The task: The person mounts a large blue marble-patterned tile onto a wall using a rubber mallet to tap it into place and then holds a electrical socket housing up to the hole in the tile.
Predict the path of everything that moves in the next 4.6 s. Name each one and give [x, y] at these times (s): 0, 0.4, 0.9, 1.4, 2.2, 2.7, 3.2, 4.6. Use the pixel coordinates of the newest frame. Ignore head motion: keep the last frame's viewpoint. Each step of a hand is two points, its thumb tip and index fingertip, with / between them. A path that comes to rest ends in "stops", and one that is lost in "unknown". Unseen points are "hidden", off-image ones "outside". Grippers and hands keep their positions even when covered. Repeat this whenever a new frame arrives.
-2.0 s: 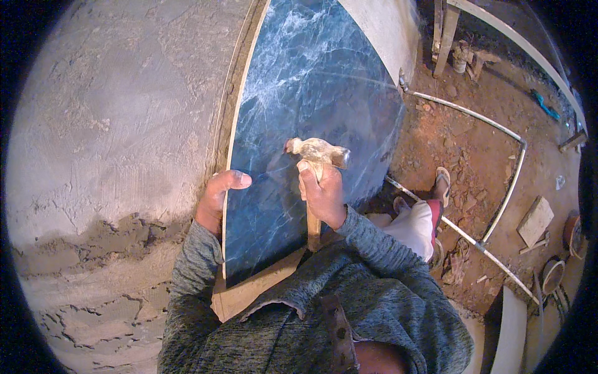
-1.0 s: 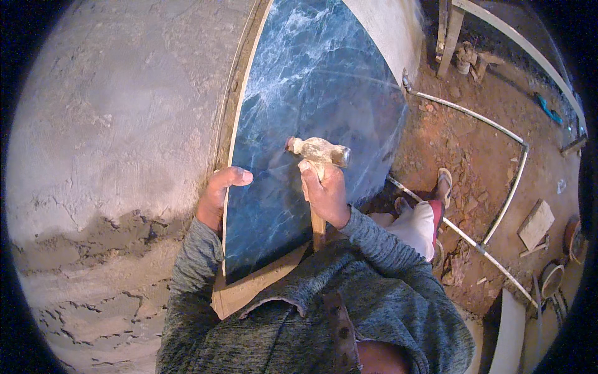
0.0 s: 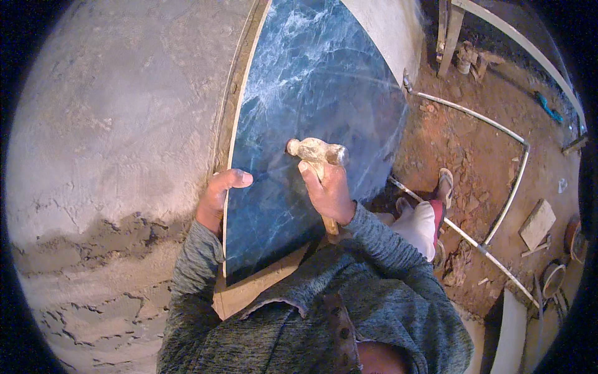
ball-peen hammer with wooden handle: [316, 167] [320, 168] [316, 166] [325, 169] [317, 167] [322, 168] [334, 166] [467, 84]
left hand: [241, 179]/[260, 168] [243, 180]/[261, 170] [242, 176]/[260, 168] [242, 175]/[261, 163] [240, 178]/[258, 167] [240, 177]/[260, 163] [249, 170]/[259, 151] [268, 152]/[229, 164]
right hand: [308, 165]/[301, 151] [308, 166]/[300, 151] [305, 166]/[298, 151] [314, 162]/[310, 149] [306, 162]/[303, 164] [309, 163]/[301, 157] [320, 161]/[315, 151] [444, 69]/[455, 76]

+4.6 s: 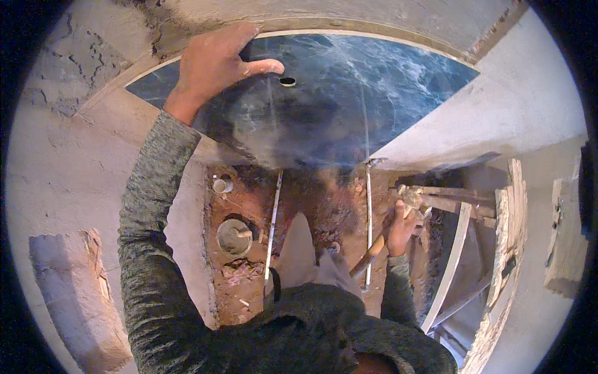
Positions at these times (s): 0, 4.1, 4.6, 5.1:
large blue marble-patterned tile: [313, 108] [303, 111] [289, 112] [271, 115]
ball-peen hammer with wooden handle: [396, 224] [356, 217] [320, 140] [309, 129]
left hand: [277, 69]/[252, 35] [260, 68]/[245, 43] [255, 83]/[272, 85] [263, 79]/[268, 88]
right hand: [401, 201]/[398, 212] [338, 226]/[342, 220] [318, 145]/[319, 130] [304, 135]/[302, 116]

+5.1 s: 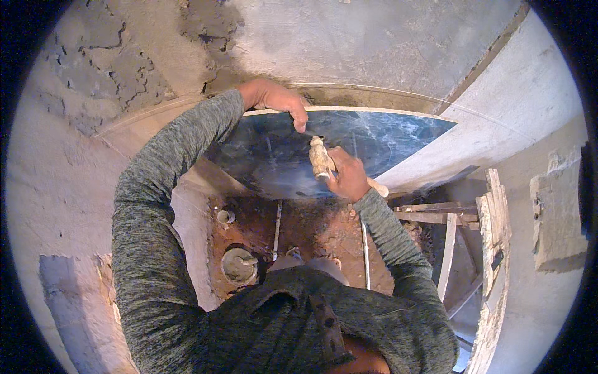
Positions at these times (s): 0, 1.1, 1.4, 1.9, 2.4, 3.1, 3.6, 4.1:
large blue marble-patterned tile: [306, 157] [307, 155] [306, 154] [304, 155] [305, 155] [351, 154] [342, 152] [354, 152]
ball-peen hammer with wooden handle: [331, 166] [334, 164] [334, 165] [334, 164] [337, 165] [486, 201] hidden hidden
left hand: [302, 129]/[301, 134] [306, 128]/[306, 131] [308, 126]/[305, 134] [309, 128]/[306, 133] [307, 129]/[312, 129] [297, 127]/[302, 113] [280, 132]/[266, 112] [298, 136]/[284, 108]
right hand: [327, 171]/[325, 156] [330, 167]/[327, 149] [332, 167]/[327, 149] [327, 166]/[325, 150] [332, 169]/[331, 153] [484, 199]/[488, 203] [495, 206]/[495, 211] [490, 203]/[494, 215]

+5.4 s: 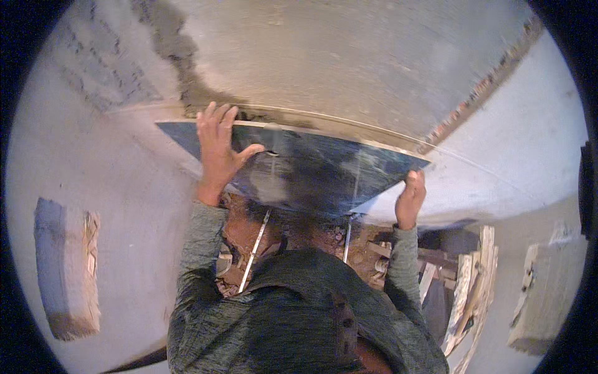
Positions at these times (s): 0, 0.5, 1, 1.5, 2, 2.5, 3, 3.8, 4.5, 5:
large blue marble-patterned tile: [299, 173] [278, 169] [268, 163] [259, 165] [258, 162] [255, 159] [254, 156] [258, 161] stops
left hand: [261, 147]/[236, 108] [188, 133]/[159, 136] [181, 130]/[180, 136] [182, 131]/[186, 127] [187, 137]/[191, 137] [184, 139]/[191, 132] [178, 139]/[189, 132] [183, 142]/[192, 135] [187, 149]/[193, 135] [188, 148]/[194, 136]
right hand: [413, 174]/[406, 174] [417, 172]/[410, 171] [422, 174]/[416, 168] [426, 177]/[425, 167] [432, 186]/[432, 174] [430, 184]/[430, 171] [421, 181]/[426, 171] [418, 175]/[428, 173] stops

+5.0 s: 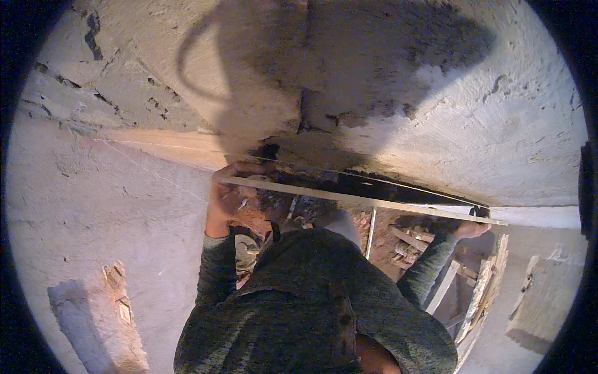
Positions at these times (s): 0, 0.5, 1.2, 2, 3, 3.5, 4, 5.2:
large blue marble-patterned tile: [351, 199] [352, 199] [350, 198] [351, 199] [351, 196] [350, 196] [350, 199] [349, 216]
left hand: [255, 191]/[257, 169] [255, 188]/[258, 167] [255, 191]/[256, 167] [257, 191]/[258, 166] [257, 189]/[261, 171] [261, 188]/[260, 167] [257, 192]/[260, 168] [256, 209]/[254, 200]
right hand: [479, 207]/[487, 209] [483, 211]/[487, 209] [481, 207]/[486, 207] [482, 206]/[487, 208] [482, 205]/[487, 207] [484, 208]/[488, 206] [482, 207]/[486, 208] [485, 231]/[485, 220]

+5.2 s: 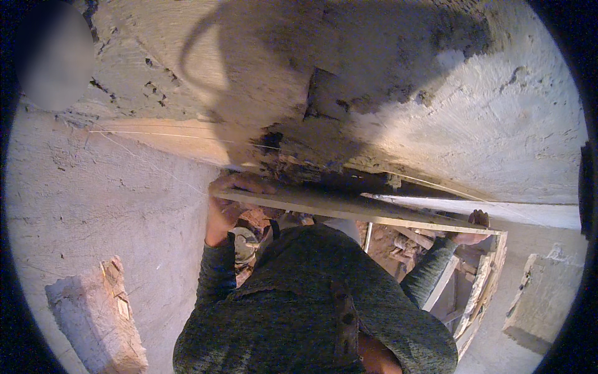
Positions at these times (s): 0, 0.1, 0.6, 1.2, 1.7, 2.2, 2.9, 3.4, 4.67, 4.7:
large blue marble-patterned tile: [351, 209] [352, 208] [354, 212] [351, 212] [355, 207] [353, 210] [353, 211] [353, 212] [359, 199] [359, 199]
small dark pipe plug: [305, 175] [305, 175] [305, 175] [305, 175] [305, 175] [312, 175] [311, 175] hidden [215, 147] [216, 146]
left hand: [257, 201]/[255, 192] [257, 199]/[255, 192] [249, 203]/[255, 194] [226, 179]/[256, 177] [297, 182]/[293, 189] [303, 170]/[304, 185] [301, 171]/[304, 187] [295, 185]/[298, 192] [204, 157]/[216, 153] [206, 157]/[215, 153]
right hand: [486, 226]/[486, 216] [485, 224]/[485, 215] [476, 232]/[485, 222] [481, 230]/[482, 226] [479, 225]/[483, 221] [482, 225]/[483, 222] [481, 226]/[481, 223] [481, 227]/[480, 223] [483, 206]/[484, 210] [483, 205]/[484, 210]

